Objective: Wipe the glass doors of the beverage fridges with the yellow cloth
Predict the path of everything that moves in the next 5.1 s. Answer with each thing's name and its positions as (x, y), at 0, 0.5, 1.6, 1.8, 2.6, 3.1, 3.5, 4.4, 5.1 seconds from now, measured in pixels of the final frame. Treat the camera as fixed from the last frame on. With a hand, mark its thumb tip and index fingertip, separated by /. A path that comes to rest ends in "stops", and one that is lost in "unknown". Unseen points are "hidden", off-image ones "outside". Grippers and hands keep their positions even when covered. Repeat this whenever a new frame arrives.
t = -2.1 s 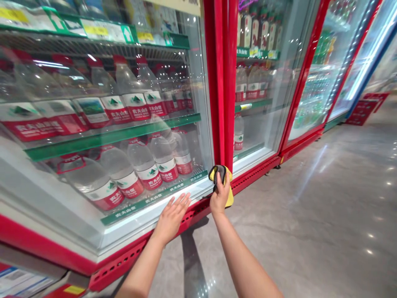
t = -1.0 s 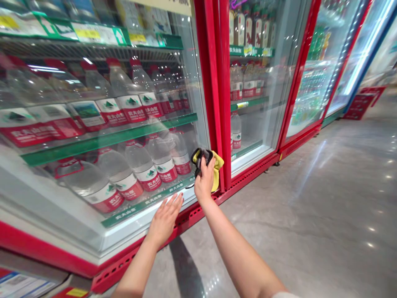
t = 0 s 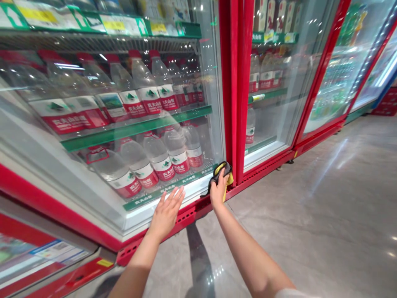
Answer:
yellow and black cloth: (222, 175) (217, 175) (192, 180) (189, 194) (181, 192) (171, 205) (157, 220) (127, 226) (115, 229)
left hand: (175, 210)/(186, 194) (170, 214)/(182, 197) (157, 223)/(169, 205) (153, 228)/(165, 209) (138, 239)/(150, 217) (122, 250)/(134, 226) (107, 264)/(116, 237) (88, 283)/(103, 251) (93, 277)/(104, 251)
right hand: (214, 182)/(223, 168) (217, 181)/(215, 172) (195, 186)/(190, 178) (188, 196)/(182, 193) (181, 197)/(175, 190) (169, 207)/(161, 204) (159, 222)/(146, 221) (127, 233)/(111, 232) (106, 240)/(86, 243)

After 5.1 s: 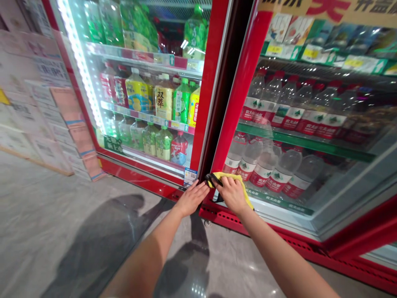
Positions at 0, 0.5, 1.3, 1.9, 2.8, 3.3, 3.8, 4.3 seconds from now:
yellow and black cloth: (228, 184) (226, 184) (223, 191) (240, 178) (265, 185) (288, 188) (300, 196) (320, 198)
left hand: (199, 198)/(210, 190) (197, 193)/(206, 180) (193, 196)/(205, 182) (205, 182)/(213, 166) (232, 181)/(245, 168) (249, 185)/(264, 174) (258, 194)/(279, 185) (264, 199)/(288, 194)
right hand: (221, 186)/(212, 178) (218, 186)/(211, 178) (217, 193)/(210, 186) (239, 183)/(230, 171) (265, 187)/(258, 176) (287, 192)/(280, 180) (300, 200)/(293, 186) (323, 204)/(318, 189)

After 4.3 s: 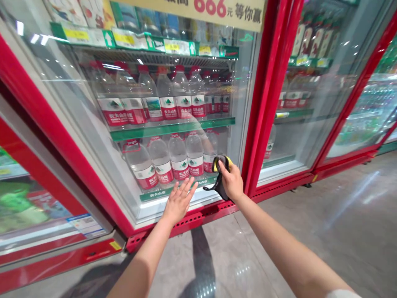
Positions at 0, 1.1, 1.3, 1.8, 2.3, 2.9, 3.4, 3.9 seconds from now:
yellow and black cloth: (222, 171) (236, 173) (238, 178) (245, 173) (244, 167) (240, 149) (238, 154) (229, 154)
left hand: (186, 199)/(197, 184) (206, 190)/(215, 174) (210, 189)/(219, 173) (210, 188)/(218, 172) (209, 188)/(218, 172) (207, 187)/(215, 170) (202, 188)/(209, 170) (195, 188)/(201, 170)
right hand: (225, 176)/(219, 165) (238, 177)/(239, 161) (241, 178)/(240, 162) (251, 174)/(242, 166) (250, 168)/(242, 162) (243, 161)/(240, 145) (235, 161)/(237, 148) (229, 157)/(234, 146)

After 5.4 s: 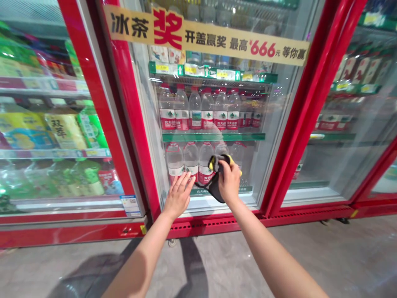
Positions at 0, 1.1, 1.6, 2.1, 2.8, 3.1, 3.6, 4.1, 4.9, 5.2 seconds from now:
yellow and black cloth: (221, 171) (193, 177) (186, 182) (180, 182) (160, 169) (164, 178) (166, 175) (170, 177) (210, 165) (204, 168)
left hand: (187, 192)/(195, 178) (164, 197)/(170, 183) (154, 199)/(157, 184) (147, 202)/(147, 185) (139, 199)/(132, 182) (140, 197)/(136, 179) (138, 190)/(132, 173) (146, 187)/(141, 170) (159, 183)/(155, 167) (167, 181)/(166, 166)
right hand: (223, 175)/(219, 165) (194, 182)/(185, 174) (182, 184)/(172, 179) (172, 187)/(163, 183) (152, 177)/(141, 172) (150, 184)/(143, 181) (164, 176)/(154, 168) (164, 181)/(156, 174) (203, 171)/(192, 160) (198, 179)/(184, 169)

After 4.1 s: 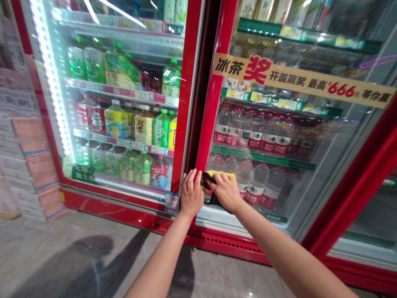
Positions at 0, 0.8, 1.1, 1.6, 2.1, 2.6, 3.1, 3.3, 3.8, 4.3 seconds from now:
yellow and black cloth: (218, 183) (259, 182) (251, 183) (262, 192) (270, 194) (295, 203) (306, 204) (319, 191) (334, 190) (329, 203)
left hand: (198, 186)/(200, 171) (209, 185)/(212, 171) (217, 186)/(221, 172) (234, 188)/(240, 175) (242, 191)/(249, 177) (252, 202)/(267, 191) (263, 204)/(277, 192) (271, 204)/(285, 193) (279, 206)/(294, 194) (282, 206)/(296, 194)
right hand: (213, 185)/(206, 177) (250, 185)/(241, 172) (242, 191)/(231, 179) (253, 198)/(244, 185) (263, 203)/(256, 189) (282, 204)/(286, 188) (294, 203)/(306, 190) (302, 196)/(314, 181) (346, 198)/(337, 181) (324, 213)/(315, 193)

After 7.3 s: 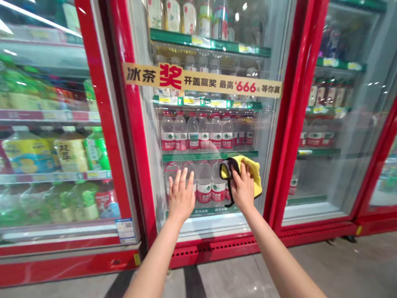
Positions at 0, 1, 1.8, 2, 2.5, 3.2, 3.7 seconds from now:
yellow and black cloth: (241, 175) (214, 175) (177, 181) (172, 183) (158, 172) (155, 171) (154, 164)
left hand: (191, 191)/(194, 173) (162, 197)/(162, 181) (145, 204)/(146, 185) (143, 205)/(146, 186) (123, 202)/(120, 184) (172, 178)/(160, 163) (167, 173)/(153, 157)
right hand: (231, 180)/(229, 167) (201, 183)/(189, 172) (170, 192)/(153, 189) (168, 190)/(147, 187) (154, 185)/(135, 183) (172, 167)/(165, 158) (191, 175)/(182, 168)

